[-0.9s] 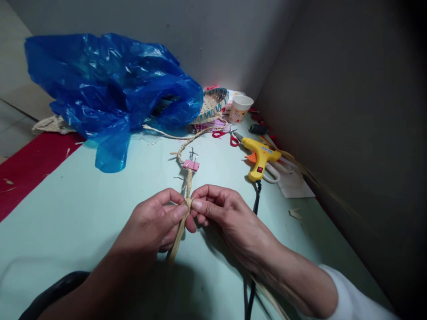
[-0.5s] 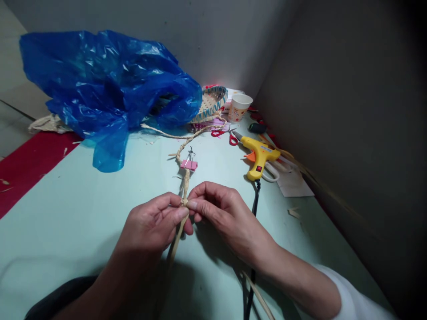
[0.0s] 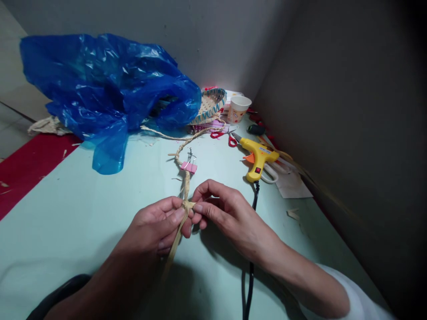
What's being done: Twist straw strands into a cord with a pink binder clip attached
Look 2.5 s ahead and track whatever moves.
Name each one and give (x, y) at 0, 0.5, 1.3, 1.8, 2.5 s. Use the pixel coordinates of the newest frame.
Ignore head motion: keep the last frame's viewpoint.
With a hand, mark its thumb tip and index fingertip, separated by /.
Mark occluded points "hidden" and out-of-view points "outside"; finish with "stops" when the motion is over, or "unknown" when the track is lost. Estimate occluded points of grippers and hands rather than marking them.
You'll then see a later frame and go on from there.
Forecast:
left hand: (196, 206)/(193, 217) (191, 207)/(185, 228) (174, 216)/(179, 217) (176, 226)/(181, 229) (184, 218)/(185, 204)
right hand: (195, 203)/(195, 208) (191, 202)/(193, 200) (181, 205)/(183, 209) (181, 204)/(178, 212) (192, 211)/(191, 214)

